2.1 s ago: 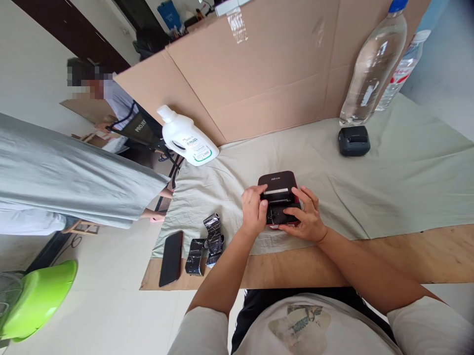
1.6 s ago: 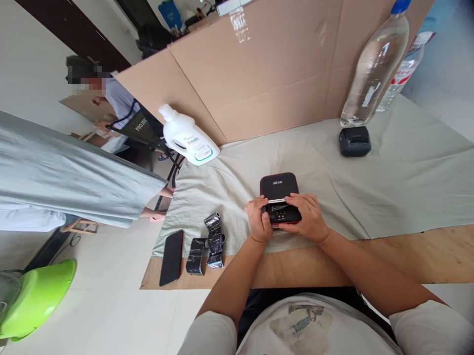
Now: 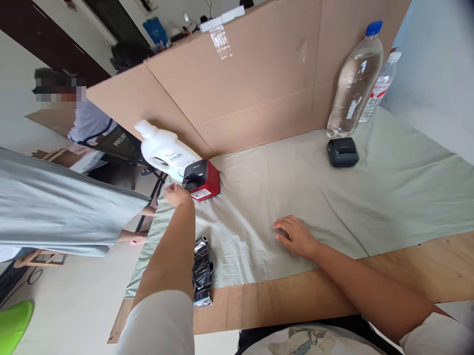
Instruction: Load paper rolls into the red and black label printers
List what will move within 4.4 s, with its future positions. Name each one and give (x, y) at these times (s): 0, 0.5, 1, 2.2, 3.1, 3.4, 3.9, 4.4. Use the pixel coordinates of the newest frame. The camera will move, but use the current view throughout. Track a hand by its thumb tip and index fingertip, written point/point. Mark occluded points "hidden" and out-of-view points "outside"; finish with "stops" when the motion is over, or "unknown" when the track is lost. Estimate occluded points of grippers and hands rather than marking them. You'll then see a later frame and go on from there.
small black label printer: (343, 152) (343, 152) (322, 158) (273, 224) (277, 226) (279, 230) stops
left hand: (183, 183)/(180, 179) (254, 216)/(256, 213) (263, 215)/(265, 214) (263, 226)/(263, 200) (267, 228)/(271, 205) (270, 229)/(275, 208) (274, 228)/(269, 213) (266, 221)/(267, 217)
right hand: (278, 234)/(272, 230) (292, 195)/(292, 189) (318, 169)/(332, 148) (274, 222)/(283, 199) (283, 211)/(284, 203) (288, 206)/(289, 208) (290, 200)/(295, 211) (287, 206)/(290, 212)

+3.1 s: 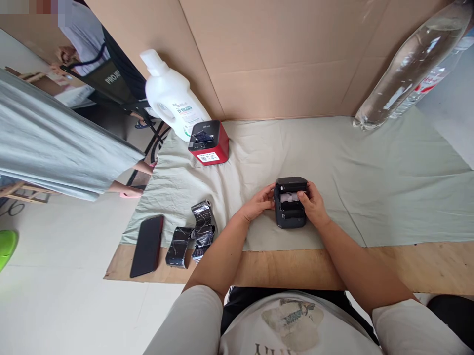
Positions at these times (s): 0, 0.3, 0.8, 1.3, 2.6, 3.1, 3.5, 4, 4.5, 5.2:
small white paper roll with dark end: (290, 197) (290, 197) (290, 197) (290, 197) (248, 205) (218, 214) stops
black marbled paper roll: (202, 213) (202, 213) (202, 213) (202, 213) hidden (201, 220) (193, 208) (296, 214) (292, 213) (292, 212)
left hand: (277, 204)/(282, 183) (281, 205)/(288, 186) (286, 204)/(280, 190) (277, 197)/(278, 193) (246, 206)/(248, 198) (204, 209)/(208, 198) (191, 203)/(188, 194) (291, 208)/(293, 201) (289, 205)/(290, 199) (287, 195)/(287, 192)
right hand: (299, 190)/(297, 183) (301, 187)/(300, 190) (306, 181)/(305, 194) (300, 187)/(300, 194) stops

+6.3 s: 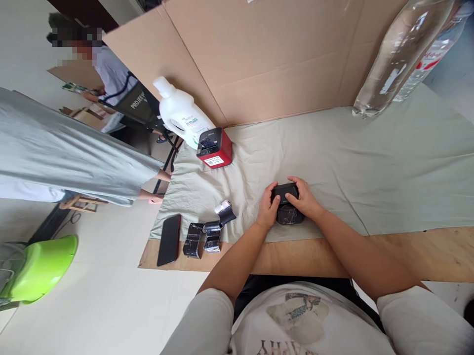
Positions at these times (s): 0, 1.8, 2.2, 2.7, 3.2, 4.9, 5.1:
red and black label printer: (215, 148) (215, 148) (215, 148) (216, 147) (256, 162) (290, 191) (290, 189)
small black label printer: (288, 203) hidden (374, 130) stops
left hand: (279, 195)/(276, 183) (286, 203)/(291, 199) (271, 184)/(263, 174) (226, 150)/(197, 145) (259, 174)/(230, 152) (276, 200)/(268, 177) (276, 193)/(274, 179)

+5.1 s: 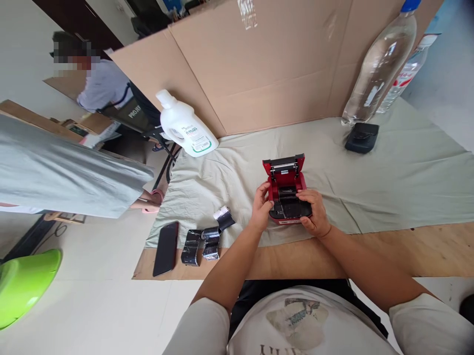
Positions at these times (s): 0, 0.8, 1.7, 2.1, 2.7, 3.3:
black marbled paper roll: (287, 196) (289, 189) (200, 217) (205, 216) stops
black marbled paper roll: (192, 248) (192, 248) (192, 248) (198, 253) (285, 201) (288, 195)
left hand: (274, 197)/(272, 184) (287, 195)/(292, 186) (207, 214)/(203, 206) (196, 247)/(199, 240) (282, 199)/(285, 191) (282, 178)/(282, 174)
right hand: (302, 219)/(299, 199) (306, 214)/(299, 200) (303, 211)/(297, 201) (302, 210)/(297, 201) (303, 213)/(298, 198) (287, 219)/(291, 207)

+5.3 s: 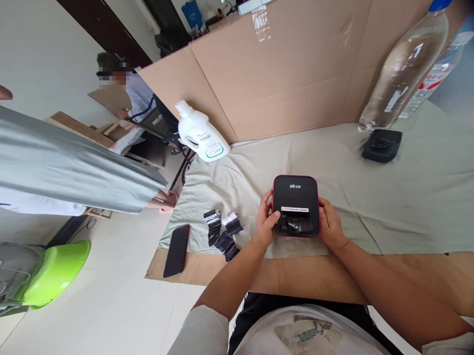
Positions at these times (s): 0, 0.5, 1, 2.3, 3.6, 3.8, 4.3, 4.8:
red and black label printer: (295, 206) (230, 158) (224, 160) stops
small black label printer: (382, 146) (382, 146) (382, 146) (385, 136) (295, 203) (294, 203) (296, 202) (298, 202)
left hand: (275, 208)/(269, 190) (217, 157)/(218, 155) (211, 157)/(208, 154) (290, 208)/(291, 197) (279, 203)/(285, 195) (280, 200)/(282, 189) (285, 200)/(288, 186) (288, 199)/(284, 182)
right hand: (317, 209)/(309, 198) (300, 218)/(296, 212) (298, 220)/(293, 214) (348, 145)/(376, 130) (297, 205)/(299, 197) (298, 206)/(303, 187) (298, 208)/(307, 184) (302, 203)/(312, 183)

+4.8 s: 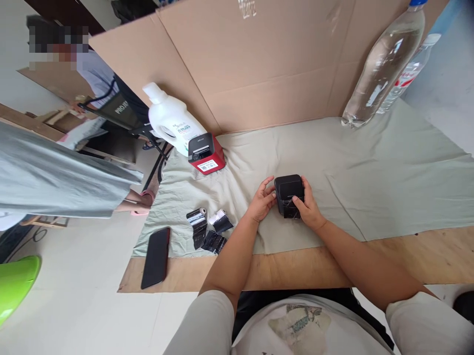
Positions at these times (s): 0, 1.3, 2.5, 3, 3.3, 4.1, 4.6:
small white paper roll with dark end: (219, 220) (219, 220) (219, 220) (216, 218) (207, 206) (292, 197) (291, 195)
black marbled paper roll: hidden (287, 205) (266, 210) (241, 229) stops
left hand: (279, 194)/(274, 176) (276, 183)/(275, 183) (263, 202)/(265, 193) (220, 219)/(223, 209) (213, 213)/(211, 201) (284, 198)/(289, 194) (283, 194)/(289, 195)
right hand: (293, 197)/(301, 176) (295, 193)/(293, 185) (298, 191)/(295, 184) (297, 191)/(295, 184) (298, 190)/(294, 184) (300, 190)/(294, 184) (294, 192)/(293, 184)

